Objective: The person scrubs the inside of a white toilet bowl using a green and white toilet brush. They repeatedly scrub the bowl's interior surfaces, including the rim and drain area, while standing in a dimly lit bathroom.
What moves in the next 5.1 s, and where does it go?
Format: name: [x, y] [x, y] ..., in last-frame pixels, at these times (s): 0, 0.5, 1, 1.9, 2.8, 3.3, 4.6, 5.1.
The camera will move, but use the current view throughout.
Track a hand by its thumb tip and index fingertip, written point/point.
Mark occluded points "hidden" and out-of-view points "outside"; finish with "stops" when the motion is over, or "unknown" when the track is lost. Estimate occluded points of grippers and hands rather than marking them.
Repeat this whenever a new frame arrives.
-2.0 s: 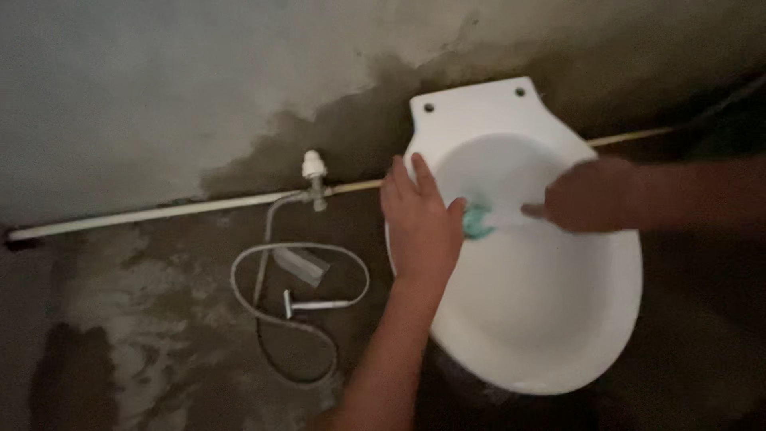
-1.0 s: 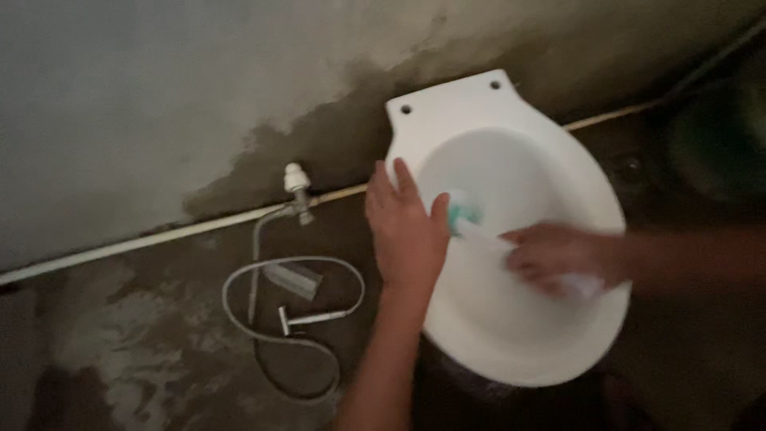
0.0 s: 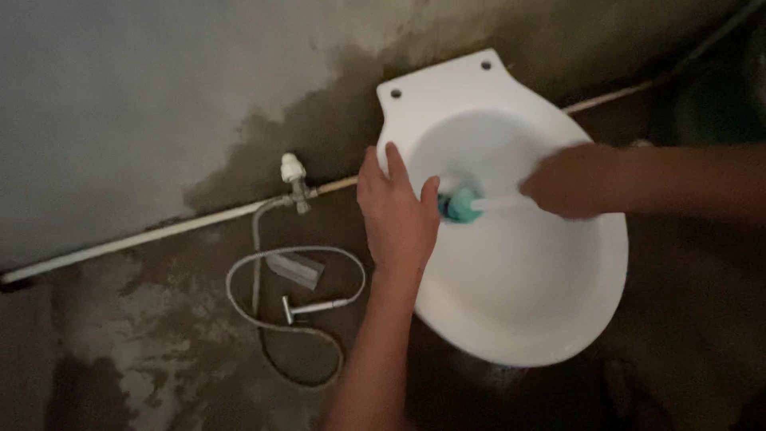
green and white toilet brush: [515, 200] [498, 207] [512, 205] [515, 220] [502, 214] [493, 199] [486, 204] [491, 224]
left hand: [431, 180]/[386, 146] [430, 181]/[383, 150] [429, 181]/[384, 151] [428, 176]/[382, 148] [430, 177]/[383, 146] [430, 178]/[382, 145] [429, 175]/[380, 141] [427, 156]/[390, 133]
right hand: [545, 205]/[529, 197] [505, 215]/[497, 202] [508, 219]/[492, 194] [504, 231]/[504, 227] [493, 223]/[488, 214] [501, 216]/[484, 196] [510, 214]/[472, 200] [481, 217]/[490, 229]

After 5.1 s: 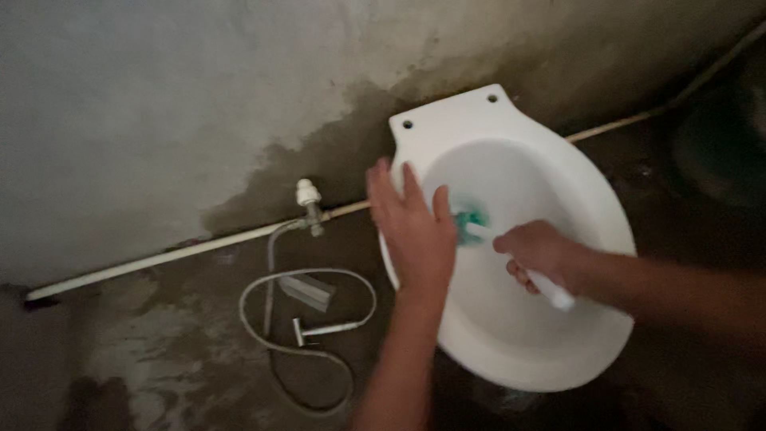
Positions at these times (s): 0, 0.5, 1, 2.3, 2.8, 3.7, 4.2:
green and white toilet brush: [505, 251] [487, 278] [438, 262] [412, 247] [413, 248] [457, 299] [399, 253]
left hand: [443, 186]/[408, 164] [493, 270]/[476, 265] [446, 229]/[448, 246] [427, 242]/[421, 242] [432, 250]/[425, 251] [454, 265]/[438, 274] [423, 246]/[419, 245]
right hand: [495, 245]/[504, 257] [516, 219]/[515, 233] [579, 134]/[564, 132] [589, 133]/[574, 133] [580, 134]/[567, 135] [579, 141]/[568, 144] [590, 134]/[572, 136]

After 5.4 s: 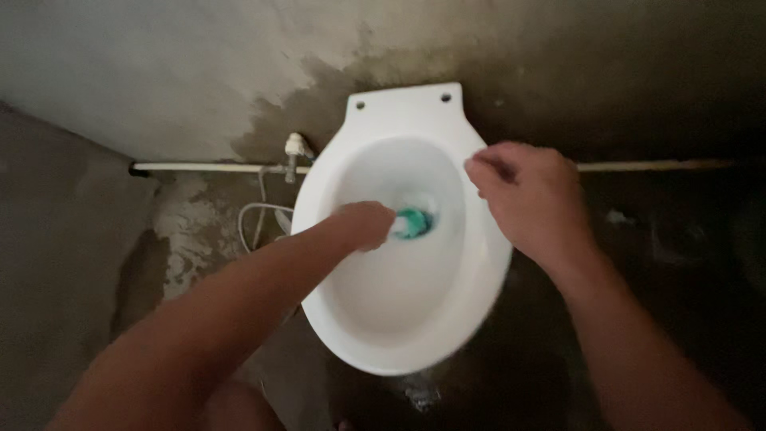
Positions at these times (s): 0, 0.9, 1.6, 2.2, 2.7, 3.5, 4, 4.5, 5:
green and white toilet brush: [373, 227] [380, 228] [443, 230] [446, 227] [423, 257] [409, 279] [422, 259] [445, 263] [462, 268]
left hand: [383, 233]/[383, 229] [386, 233]/[383, 233] [367, 192]/[371, 197] [341, 210]/[310, 171] [324, 207]/[308, 169] [320, 204]/[309, 167] [320, 211]/[312, 169] stops
right hand: [470, 164]/[477, 159] [467, 170]/[471, 170] [447, 241]/[450, 230] [430, 225]/[454, 242] [403, 236]/[407, 257] [403, 261]/[402, 284] [398, 250]/[422, 250] [405, 263]/[424, 255] [433, 272]/[444, 247]

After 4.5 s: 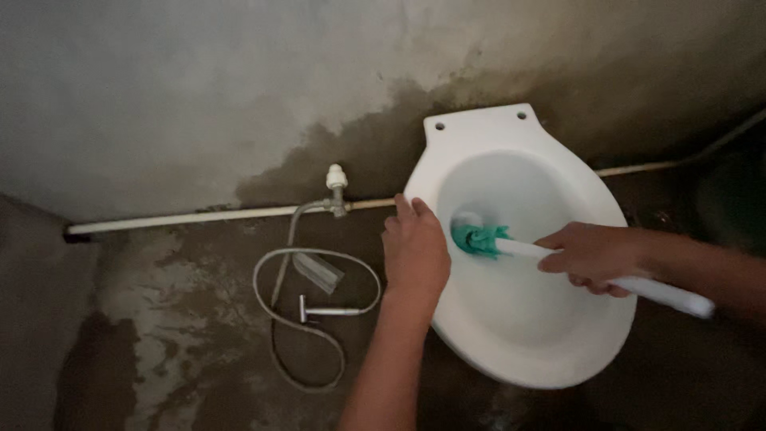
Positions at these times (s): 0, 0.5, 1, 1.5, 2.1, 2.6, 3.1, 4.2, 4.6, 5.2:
green and white toilet brush: [565, 261] [572, 265] [523, 273] [541, 281] [517, 198] [534, 172] [553, 195] [511, 205] [513, 212] [520, 217]
right hand: [532, 268]/[525, 262] [551, 273]/[535, 254] [514, 257]/[527, 278] [522, 276]/[532, 280] [542, 216]/[515, 199] [549, 194]/[549, 187] [560, 201]/[573, 204] [520, 228]/[513, 218] [523, 235]/[491, 215] [514, 228]/[496, 219]

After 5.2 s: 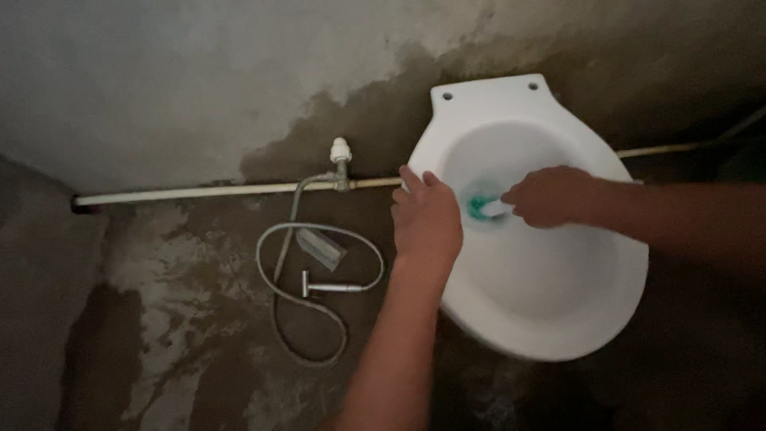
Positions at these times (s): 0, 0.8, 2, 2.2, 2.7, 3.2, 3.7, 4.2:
green and white toilet brush: [533, 201] [533, 183] [535, 230] [523, 251] [522, 252] [519, 238] [523, 242] [533, 201]
right hand: [526, 212]/[507, 203] [524, 198]/[513, 202] [517, 228]/[518, 219] [500, 242]/[503, 239] [504, 250]/[505, 242] [493, 237]/[496, 232] [512, 219]/[510, 233] [565, 201]/[525, 199]

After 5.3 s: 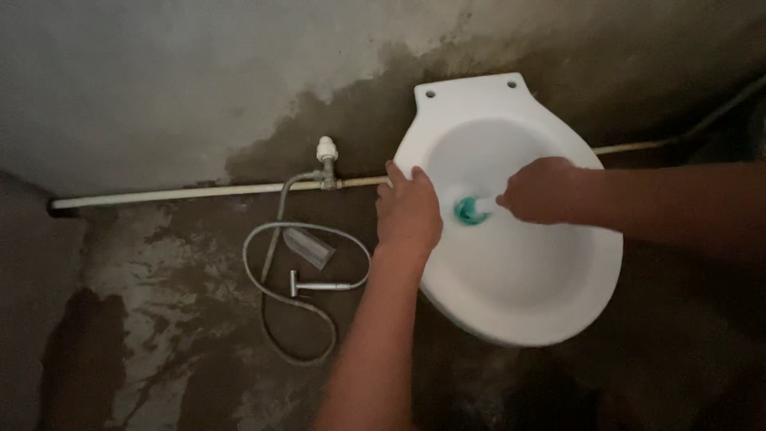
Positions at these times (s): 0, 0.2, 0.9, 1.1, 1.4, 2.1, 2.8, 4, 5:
green and white toilet brush: [512, 201] [512, 226] [501, 158] [500, 162] [499, 159] [473, 210] [487, 162] [484, 160] [516, 126]
right hand: [530, 212]/[522, 208] [514, 235]/[512, 229] [562, 107]/[503, 141] [505, 144]/[506, 144] [525, 103]/[522, 126] [472, 257]/[469, 244] [471, 122]/[478, 140] [470, 120]/[482, 136] [522, 59]/[521, 79]

